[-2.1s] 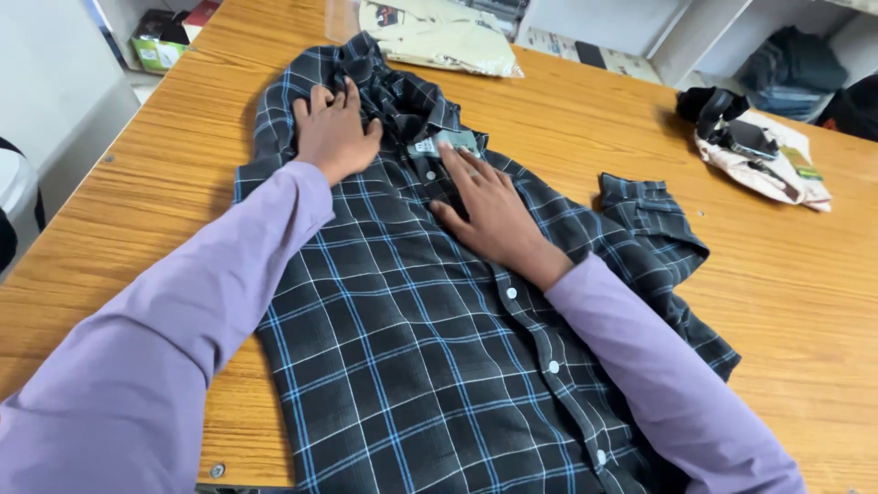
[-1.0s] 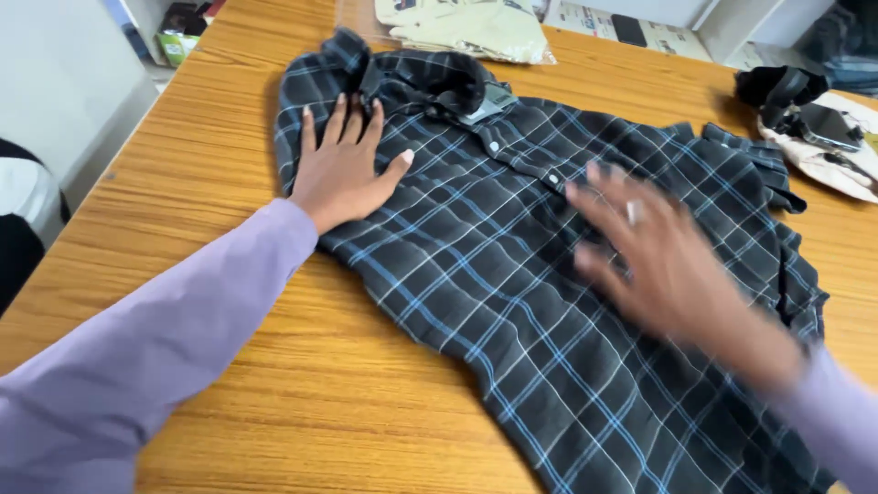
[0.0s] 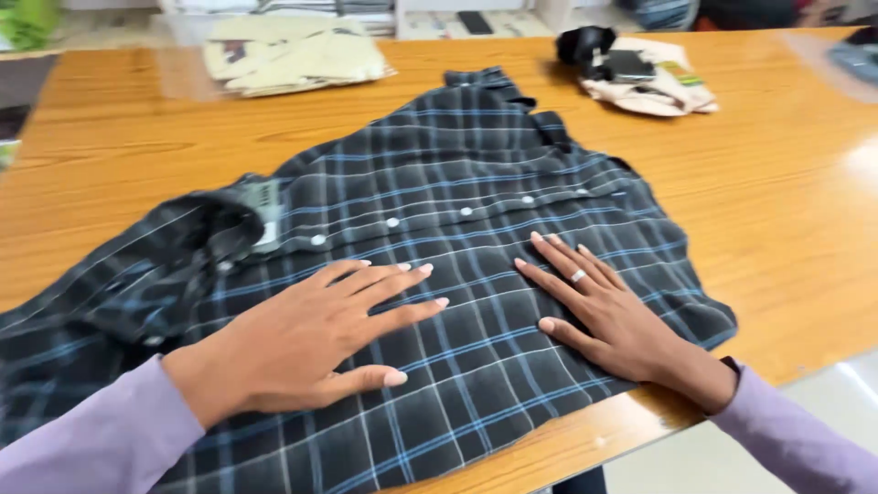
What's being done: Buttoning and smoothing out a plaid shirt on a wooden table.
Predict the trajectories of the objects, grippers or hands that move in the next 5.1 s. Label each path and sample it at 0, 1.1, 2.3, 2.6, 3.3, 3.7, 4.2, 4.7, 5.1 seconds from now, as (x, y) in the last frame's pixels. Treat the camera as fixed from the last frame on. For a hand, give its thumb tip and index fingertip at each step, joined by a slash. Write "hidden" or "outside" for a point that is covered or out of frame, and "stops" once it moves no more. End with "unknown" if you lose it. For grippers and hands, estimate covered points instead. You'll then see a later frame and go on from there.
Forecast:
dark plaid button-up shirt: (398, 268) (420, 234) stops
left hand: (400, 380)/(439, 305) (437, 404)/(455, 330) (455, 461)/(481, 385) (453, 454)/(480, 384) (443, 453)/(470, 373) (433, 428)/(420, 306) (423, 414)/(418, 304) (356, 331)/(361, 253) (343, 311)/(336, 236)
right hand: (542, 323)/(523, 258) (667, 215)/(652, 177) (453, 358)/(430, 260) (497, 332)/(482, 231) (578, 283)/(566, 194) (610, 261)/(602, 180) (622, 230)/(613, 178) (618, 228)/(613, 174) (625, 222)/(634, 167)

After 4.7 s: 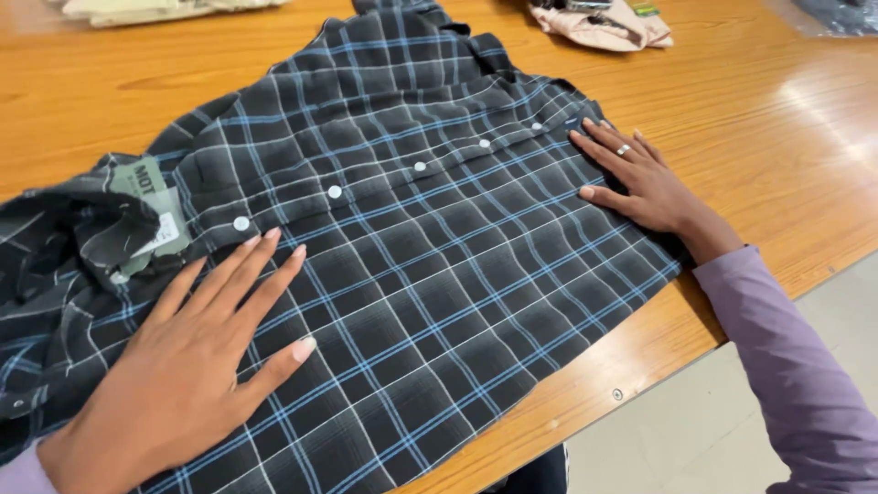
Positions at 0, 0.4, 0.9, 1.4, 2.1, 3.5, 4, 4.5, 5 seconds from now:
left hand: (301, 349)/(297, 250) (282, 326)/(262, 232) (279, 325)/(264, 239) (278, 326)/(262, 242) (288, 328)/(270, 235) (288, 354)/(261, 259) (296, 357)/(266, 260) stops
right hand: (584, 193)/(576, 133) (589, 185)/(597, 124) (593, 185)/(596, 126) (595, 185)/(596, 129) (607, 178)/(610, 112) (388, 372)/(314, 308) (400, 357)/(328, 289) (397, 358)/(334, 296) (400, 357)/(337, 295)

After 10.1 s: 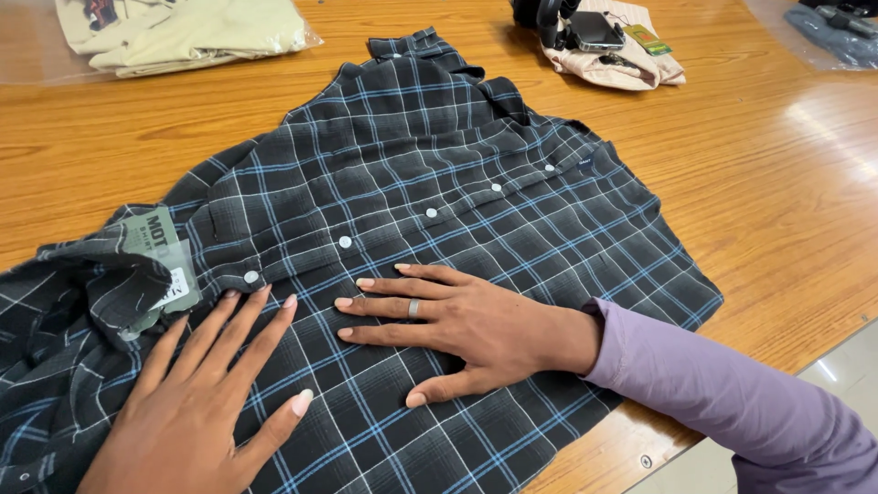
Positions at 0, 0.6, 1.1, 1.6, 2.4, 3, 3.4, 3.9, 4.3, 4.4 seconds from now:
left hand: (302, 402)/(283, 309) (300, 400)/(283, 309) (304, 396)/(284, 303) (299, 407)/(278, 302) (242, 366)/(240, 287) (245, 333)/(208, 262) (208, 319)/(140, 326) (256, 325)/(262, 259) (254, 325)/(249, 275) (259, 321)/(251, 279)
right hand: (412, 412)/(346, 336) (412, 411)/(346, 335) (409, 407)/(346, 333) (440, 351)/(393, 275) (509, 201)/(496, 154) (495, 214)/(477, 173) (493, 208)/(500, 203) (490, 226)/(483, 194) (526, 163)/(539, 119) (524, 150)/(534, 115)

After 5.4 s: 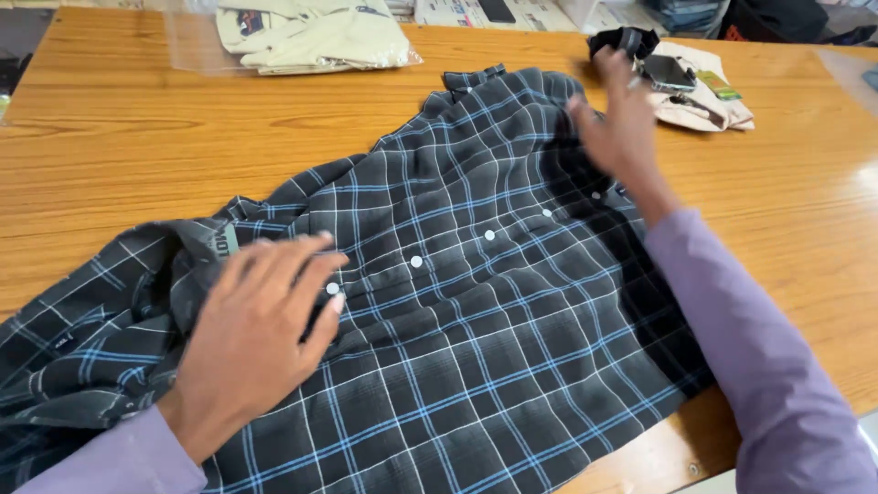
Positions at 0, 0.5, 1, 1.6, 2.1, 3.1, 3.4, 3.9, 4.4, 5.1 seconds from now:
dark plaid button-up shirt: (423, 281) (405, 273) (381, 267) (385, 266) (386, 261) (393, 272) (392, 275) (381, 273) (370, 270) (348, 287)
left hand: (343, 308)/(342, 263) (190, 213)/(147, 205) (107, 205)/(62, 215) (115, 201)/(81, 213) (80, 190)/(76, 219) (81, 221)/(78, 246) unknown
right hand: (574, 104)/(603, 52) (552, 153)/(565, 108) (553, 169)/(559, 134) (526, 191)/(506, 155) (559, 166)/(556, 136) (527, 193)/(514, 156) (531, 198)/(521, 157) (555, 201)/(546, 155) (572, 206)/(556, 168) (692, 430)/(679, 355)

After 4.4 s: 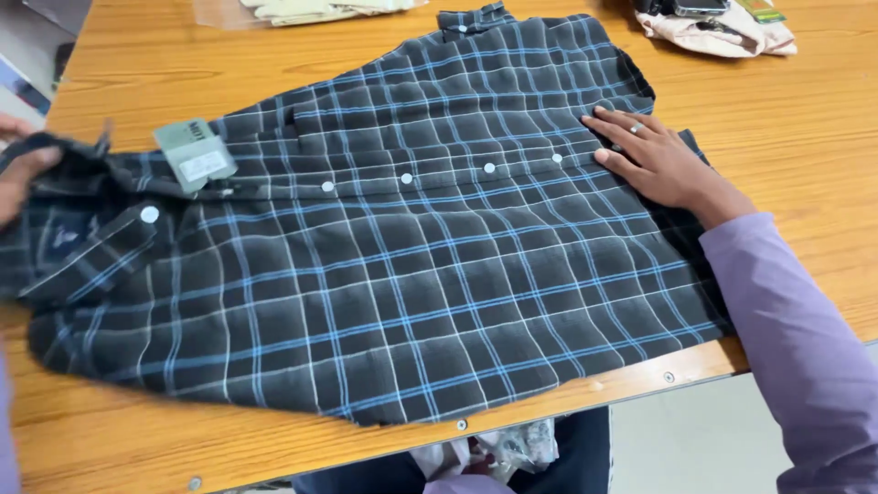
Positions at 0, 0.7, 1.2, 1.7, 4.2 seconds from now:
dark plaid button-up shirt: (398, 213) (380, 223) (355, 222) (330, 220) (345, 232)
right hand: (600, 155)/(586, 117) (704, 374)/(698, 302) unknown

